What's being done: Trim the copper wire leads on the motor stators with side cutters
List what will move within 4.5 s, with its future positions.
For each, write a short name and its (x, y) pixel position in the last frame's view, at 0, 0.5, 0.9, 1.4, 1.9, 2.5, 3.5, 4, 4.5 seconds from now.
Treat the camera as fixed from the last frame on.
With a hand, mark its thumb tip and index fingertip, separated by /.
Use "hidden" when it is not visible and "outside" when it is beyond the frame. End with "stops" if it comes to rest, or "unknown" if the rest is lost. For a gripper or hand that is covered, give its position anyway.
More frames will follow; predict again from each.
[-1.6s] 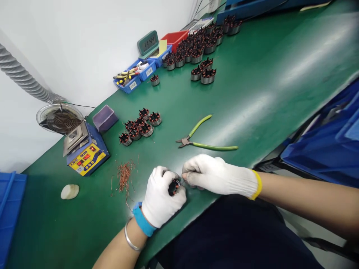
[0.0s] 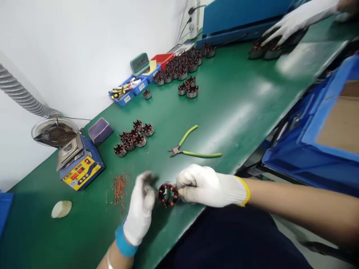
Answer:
green-handled side cutters: (186, 146) (186, 146) (186, 146) (186, 146) (186, 146) (189, 151) (186, 195) (184, 193) (185, 188)
copper-wound motor stator: (168, 194) (176, 205) (176, 200) (178, 203) (171, 194) (157, 186) (161, 185) stops
right hand: (185, 194)/(188, 199) (193, 208)/(198, 212) (191, 207)/(198, 207) (180, 199)/(187, 204) (183, 182)/(186, 186) (206, 152)/(193, 141) (199, 217)/(176, 198) (197, 216)/(183, 206) (191, 205)/(180, 191)

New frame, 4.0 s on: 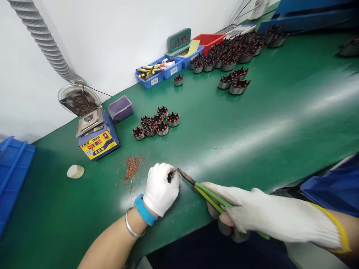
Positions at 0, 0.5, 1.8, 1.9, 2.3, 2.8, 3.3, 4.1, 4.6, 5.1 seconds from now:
green-handled side cutters: (209, 194) (206, 188) (198, 174) (198, 174) (199, 173) (230, 152) stops
copper-wound motor stator: (171, 176) (170, 176) (218, 87) stops
copper-wound motor stator: (162, 129) (162, 129) (161, 127) (160, 130) (172, 194) (181, 188) (180, 176) (178, 179) stops
left hand: (173, 173)/(175, 177) (173, 174)/(174, 175) (154, 156)/(148, 149) (153, 157)/(143, 149) (164, 174)/(160, 154) (179, 201)/(181, 172) (186, 188)/(177, 160) (188, 188)/(175, 157) (186, 187)/(170, 152) (188, 187)/(178, 173)
right hand: (221, 222)/(200, 205) (212, 207)/(197, 189) (164, 137)/(161, 126) (160, 141)/(159, 134) (202, 196)/(189, 176) (203, 216)/(195, 196) (191, 192)/(194, 190) (192, 162)/(202, 170) (177, 163)/(182, 166) (189, 197)/(184, 162)

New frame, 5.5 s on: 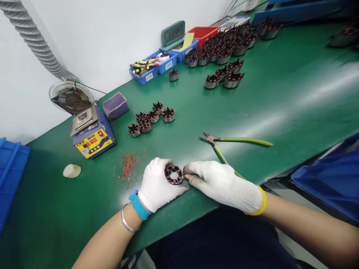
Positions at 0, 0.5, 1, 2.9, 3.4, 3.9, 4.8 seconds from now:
copper-wound motor stator: (174, 175) (179, 181) (180, 182) (189, 192) (191, 196) (183, 189) (167, 173)
left hand: (184, 182)/(173, 162) (184, 181)/(186, 178) (185, 180)/(188, 180) unknown
right hand: (189, 175)/(187, 175) (194, 177)/(196, 182) (208, 181)/(211, 187) (203, 194)/(216, 207) (202, 200)/(218, 210) (209, 184)/(204, 184) (232, 152)/(245, 145)

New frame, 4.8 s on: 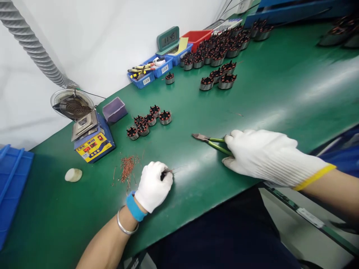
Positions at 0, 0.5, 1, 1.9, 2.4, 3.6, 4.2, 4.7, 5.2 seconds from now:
green-handled side cutters: (216, 143) hidden hidden (196, 176) (194, 170) stops
copper-wound motor stator: (165, 175) (166, 177) (163, 172) (159, 170) (161, 170) (209, 82) stops
copper-wound motor stator: (165, 117) (165, 117) (165, 117) (165, 117) (165, 117) (165, 117) (165, 117) (165, 117) (195, 113)
left hand: (167, 173)/(169, 177) (175, 176)/(170, 166) (164, 171)/(166, 175) (161, 167)/(162, 167) (132, 159)/(137, 154) (149, 153)/(149, 150) (153, 154)/(151, 150) (154, 154)/(153, 150) (200, 200)/(204, 187)

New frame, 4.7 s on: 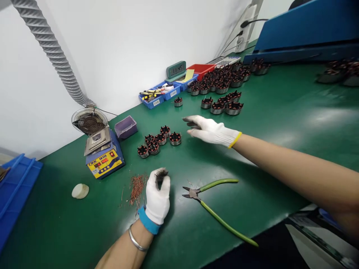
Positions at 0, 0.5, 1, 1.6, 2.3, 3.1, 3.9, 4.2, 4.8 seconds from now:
green-handled side cutters: (209, 197) (208, 199) (156, 161) (135, 163) (240, 167) stops
copper-wound motor stator: (175, 139) (206, 137) (216, 138) (216, 138) (213, 138) (185, 210) (184, 204) (183, 203) (186, 206)
left hand: (166, 176)/(165, 171) (219, 237)/(223, 220) (155, 182)/(158, 177) (133, 182)/(134, 176) (187, 207)/(179, 188) (198, 232)/(177, 178) (192, 218)/(178, 179) (200, 218)/(179, 177) (201, 224)/(174, 173)
right hand: (186, 136)/(181, 126) (200, 141)/(200, 136) (196, 202)/(184, 157) (166, 166)/(175, 143) (207, 142)/(211, 138) (215, 197)/(209, 179) (198, 241)/(196, 213) (196, 208)/(205, 220) (199, 194)/(203, 197)

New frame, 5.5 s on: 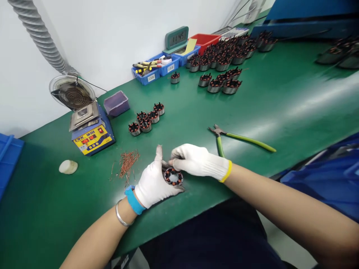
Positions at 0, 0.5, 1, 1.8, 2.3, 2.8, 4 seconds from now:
copper-wound motor stator: (173, 177) (173, 177) (174, 178) (178, 184) (182, 183) (178, 181) (206, 211)
left hand: (182, 188)/(158, 144) (183, 188)/(162, 146) (186, 191)/(172, 155) (182, 183)/(187, 180) (183, 182)/(187, 183) (183, 186)/(180, 170) (205, 250)/(195, 220)
right hand: (173, 163)/(178, 167) (180, 190)/(176, 154) (187, 178)/(187, 182) (205, 179)/(209, 185) (194, 185)/(195, 183) (188, 182)/(191, 187) (219, 207)/(219, 207)

